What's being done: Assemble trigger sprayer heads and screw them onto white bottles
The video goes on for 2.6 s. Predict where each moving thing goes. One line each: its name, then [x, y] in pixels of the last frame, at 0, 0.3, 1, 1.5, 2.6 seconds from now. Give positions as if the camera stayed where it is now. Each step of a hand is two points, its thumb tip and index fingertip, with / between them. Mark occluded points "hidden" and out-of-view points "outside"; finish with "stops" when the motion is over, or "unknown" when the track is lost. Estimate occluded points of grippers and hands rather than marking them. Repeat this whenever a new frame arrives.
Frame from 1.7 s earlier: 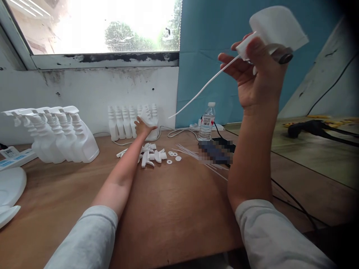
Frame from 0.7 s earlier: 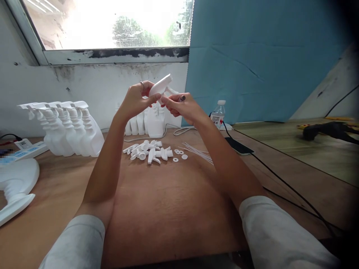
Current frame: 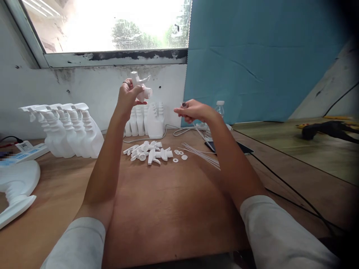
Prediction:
white trigger sprayer head: [140, 86] [142, 96] [150, 104] [149, 104] [148, 111]
thin white dip tube: [198, 154] [199, 162] stops
slim metal pick tool: [185, 105] [198, 89] [171, 104] [176, 101] [167, 125]
left hand: [145, 87]/[139, 86] [147, 89]/[143, 94] [156, 96]/[152, 100] [155, 100]/[148, 101] [156, 110]/[150, 112]
right hand: [171, 113]/[184, 114] [185, 89]/[189, 97] [163, 107]/[165, 109] [169, 88]/[172, 99] [158, 116]/[150, 117]

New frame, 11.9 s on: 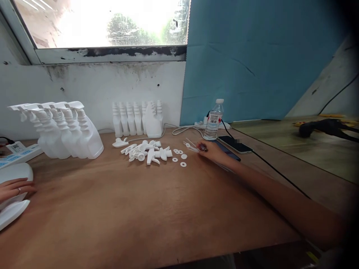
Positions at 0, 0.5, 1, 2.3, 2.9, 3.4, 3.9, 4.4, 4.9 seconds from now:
slim metal pick tool: [202, 147] [200, 138] [187, 134] [191, 69] hidden hidden [308, 25] [213, 70] [180, 96]
white plastic bottle: hidden hidden [113, 143] [123, 129] [127, 113] [138, 123] [137, 133] stops
white trigger sprayer head: hidden hidden [136, 92] [191, 95] hidden hidden hidden [192, 89] [163, 111]
thin white dip tube: hidden hidden hidden hidden hidden hidden [203, 30] [187, 35] [212, 51]
right hand: [201, 152]/[197, 149] [194, 140]/[192, 142] [185, 141]/[185, 140] [185, 100]/[179, 107] unknown

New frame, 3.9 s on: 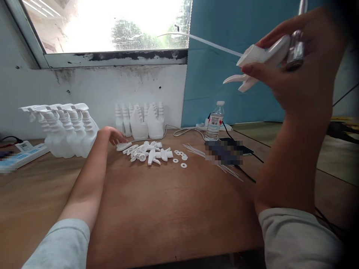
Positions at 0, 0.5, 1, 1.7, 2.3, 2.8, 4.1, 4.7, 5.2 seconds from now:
slim metal pick tool: [298, 34] [211, 74] [180, 98] [207, 87] [216, 117] [181, 114] [180, 105] [173, 114] [182, 106]
white trigger sprayer head: [261, 61] [191, 94] [164, 112] [140, 145] [129, 129] [147, 121] [150, 120] [150, 117] [144, 115]
thin white dip tube: [199, 40] [184, 43] [208, 57] [231, 52] [196, 146] stops
left hand: [129, 141]/[125, 139] [145, 116]/[150, 106] [168, 122]/[167, 122] [146, 150]/[138, 146] [122, 139]/[133, 130] [153, 131]/[156, 120] [159, 131]/[162, 128] [150, 123]/[147, 123] [147, 123]/[148, 120]
right hand: [238, 70]/[255, 43] [188, 89]/[192, 73] [167, 97]/[174, 108] [196, 75]/[200, 94] [204, 123]/[213, 128] [176, 114]/[174, 118] [174, 98]/[173, 106] [161, 110]/[170, 121] [167, 98]/[175, 112]

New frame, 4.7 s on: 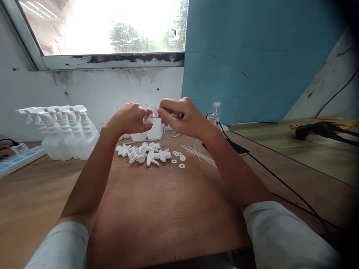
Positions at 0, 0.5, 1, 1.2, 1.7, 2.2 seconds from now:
slim metal pick tool: [171, 116] [179, 108] [179, 108] [178, 112] [187, 115] [185, 111]
white trigger sprayer head: [148, 118] [142, 117] [145, 120] [148, 124] [141, 120] [141, 123]
left hand: [149, 124]/[145, 125] [146, 124]/[146, 121] [155, 129]/[150, 127] [157, 137]/[157, 133] [150, 131]/[154, 131] [147, 133]/[145, 132]
right hand: [159, 112]/[168, 122] [165, 101]/[173, 114] [172, 101]/[175, 109] [172, 105]/[173, 114] [163, 118]/[151, 124] [164, 117]/[160, 122]

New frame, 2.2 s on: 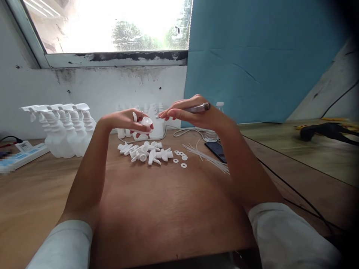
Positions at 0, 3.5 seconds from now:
left hand: [150, 132]/[148, 131] [100, 82]/[98, 75]

